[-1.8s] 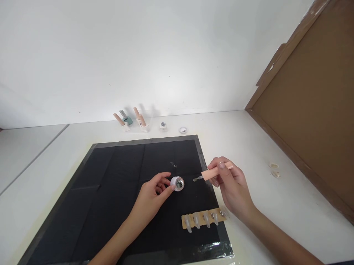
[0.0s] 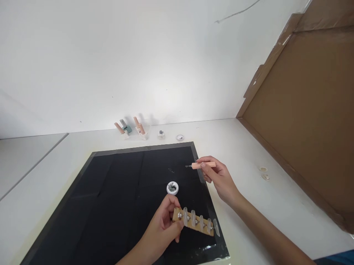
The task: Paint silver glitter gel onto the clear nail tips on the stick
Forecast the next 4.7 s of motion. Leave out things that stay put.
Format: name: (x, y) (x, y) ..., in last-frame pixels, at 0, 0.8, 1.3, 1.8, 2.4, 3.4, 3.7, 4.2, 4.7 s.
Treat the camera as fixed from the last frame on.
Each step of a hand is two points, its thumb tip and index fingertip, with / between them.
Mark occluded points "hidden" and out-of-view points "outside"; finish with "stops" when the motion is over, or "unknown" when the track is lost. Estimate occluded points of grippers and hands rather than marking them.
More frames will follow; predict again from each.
peach-handled nail polish brush: (201, 166) (193, 173) (192, 178) (192, 177) (190, 188) (188, 190) (189, 183) stops
left hand: (190, 219)/(181, 212) (181, 207)/(177, 210) (185, 212)/(179, 213) (184, 210)/(180, 215) (181, 208)/(179, 213) stops
right hand: (201, 161)/(197, 164) (192, 177)/(191, 174) (192, 176)/(190, 177) (192, 173)/(191, 175) (189, 189)/(188, 189) (186, 191)/(186, 192) (186, 182)/(188, 186) (185, 185)/(188, 192) (185, 185)/(188, 192)

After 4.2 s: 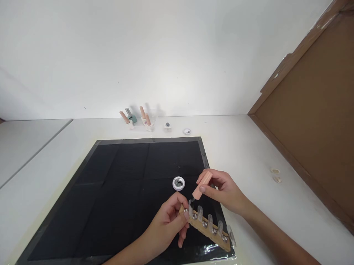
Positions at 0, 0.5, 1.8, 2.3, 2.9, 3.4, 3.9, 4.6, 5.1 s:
peach-handled nail polish brush: (201, 187) (200, 186) (206, 194) (206, 190) (210, 189) (207, 192) (207, 192) (209, 200) (195, 180)
tan stick with five clear nail tips: (206, 227) (205, 226) (205, 227) (206, 227) (205, 231) (206, 235) (206, 236) (207, 237) (208, 240)
left hand: (192, 209)/(187, 212) (193, 210)/(186, 213) (193, 210)/(187, 212) (193, 211)/(187, 213) (196, 215)/(189, 217) (200, 221)/(190, 219) (200, 222)/(191, 221) (199, 221)/(190, 221) (200, 225)/(191, 222)
right hand: (198, 185)/(200, 192) (197, 185)/(199, 192) (204, 187)/(201, 194) (202, 182)/(206, 191) (204, 182)/(208, 192) (200, 184)/(206, 193) (201, 184)/(205, 193) (201, 189)/(205, 196) (193, 179)/(189, 180)

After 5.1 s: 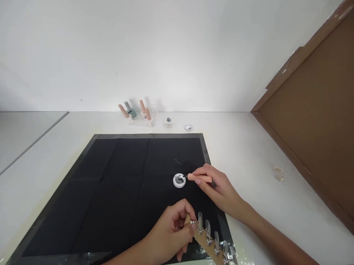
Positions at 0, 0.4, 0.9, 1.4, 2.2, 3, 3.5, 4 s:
peach-handled nail polish brush: (197, 178) (193, 178) (192, 178) (196, 176) (194, 176) (209, 166) (215, 175) (208, 195)
tan stick with five clear nail tips: (211, 242) (205, 239) (205, 238) (205, 239) (205, 239) (207, 235) stops
left hand: (202, 226)/(192, 223) (198, 227)/(192, 223) (196, 227)/(191, 223) (196, 228)/(191, 222) (198, 228)/(192, 222) (201, 217)/(191, 218) (200, 213)/(190, 215) (198, 214)/(189, 216)
right hand: (196, 178)/(192, 178) (193, 180)/(187, 178) (192, 178)/(187, 179) (195, 172)/(191, 175) (192, 174)/(188, 174) (214, 164)/(205, 163) (218, 173)/(209, 174) (204, 192)/(203, 199)

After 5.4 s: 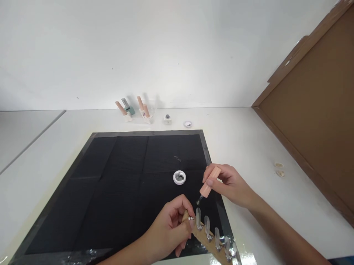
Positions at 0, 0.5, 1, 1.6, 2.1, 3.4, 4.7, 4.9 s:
peach-handled nail polish brush: (209, 184) (208, 185) (205, 183) (212, 174) (210, 189) (207, 191) (210, 185) (206, 185)
tan stick with five clear nail tips: (210, 237) (210, 238) (207, 235) (205, 229) (204, 234) (206, 234) (207, 230) (208, 231)
left hand: (200, 219)/(189, 220) (200, 219)/(190, 220) (200, 218)/(189, 218) (186, 199)/(178, 203) (182, 200)/(175, 202) (185, 200)/(177, 203) (189, 208)/(181, 211) (189, 209)/(181, 210)
right hand: (204, 182)/(209, 192) (202, 183)/(210, 195) (198, 178)/(206, 191) (215, 172)/(205, 171) (213, 190)/(203, 188) (206, 190)/(202, 195) (207, 184)/(205, 187) (202, 184)/(204, 191)

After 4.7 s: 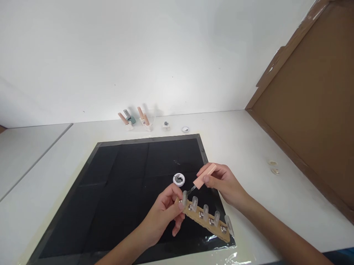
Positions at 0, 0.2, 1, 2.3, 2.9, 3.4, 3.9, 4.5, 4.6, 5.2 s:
peach-handled nail polish brush: (203, 178) (200, 179) (203, 177) (199, 185) (201, 183) (200, 184) (199, 185) (200, 185) (202, 179) (201, 183)
tan stick with five clear nail tips: (203, 217) (204, 218) (205, 223) (206, 228) (205, 227) (206, 227) (207, 228) (208, 229) (208, 231) (206, 229)
left hand: (187, 199)/(181, 204) (187, 200)/(181, 204) (186, 198)/(179, 203) (186, 199)/(181, 201) (185, 198)/(182, 198) (186, 199)/(184, 197) (185, 199)/(186, 195) (187, 201)/(181, 202) (188, 202)/(181, 203) (190, 207)/(182, 209)
right hand: (200, 177)/(199, 181) (197, 178)/(198, 185) (201, 174)/(199, 179) (195, 188)/(194, 189) (195, 184)/(196, 189) (195, 185)/(195, 187) (196, 188)/(194, 187) (197, 184)/(194, 185) (199, 177)/(199, 184) (197, 181)/(197, 186)

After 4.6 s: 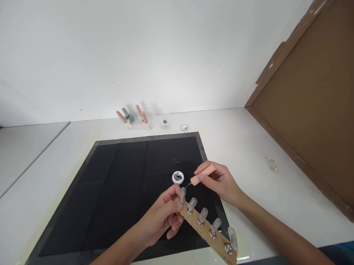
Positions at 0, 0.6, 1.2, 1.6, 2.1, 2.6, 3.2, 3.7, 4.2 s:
peach-handled nail polish brush: (201, 177) (200, 181) (199, 186) (202, 187) (205, 170) (202, 178) (200, 185) (199, 183) (202, 184)
left hand: (187, 200)/(180, 202) (189, 205)/(181, 207) (195, 214)/(185, 213) (195, 215)/(187, 214) (190, 207)/(184, 210) (191, 204)/(184, 207) (192, 205)/(183, 208) stops
right hand: (198, 175)/(198, 182) (196, 179)/(196, 184) (195, 184)/(200, 192) (198, 184)/(201, 192) (203, 164)/(201, 173) (201, 174)/(201, 181) (198, 183)/(195, 187) (197, 177)/(195, 186) (202, 177)/(196, 184)

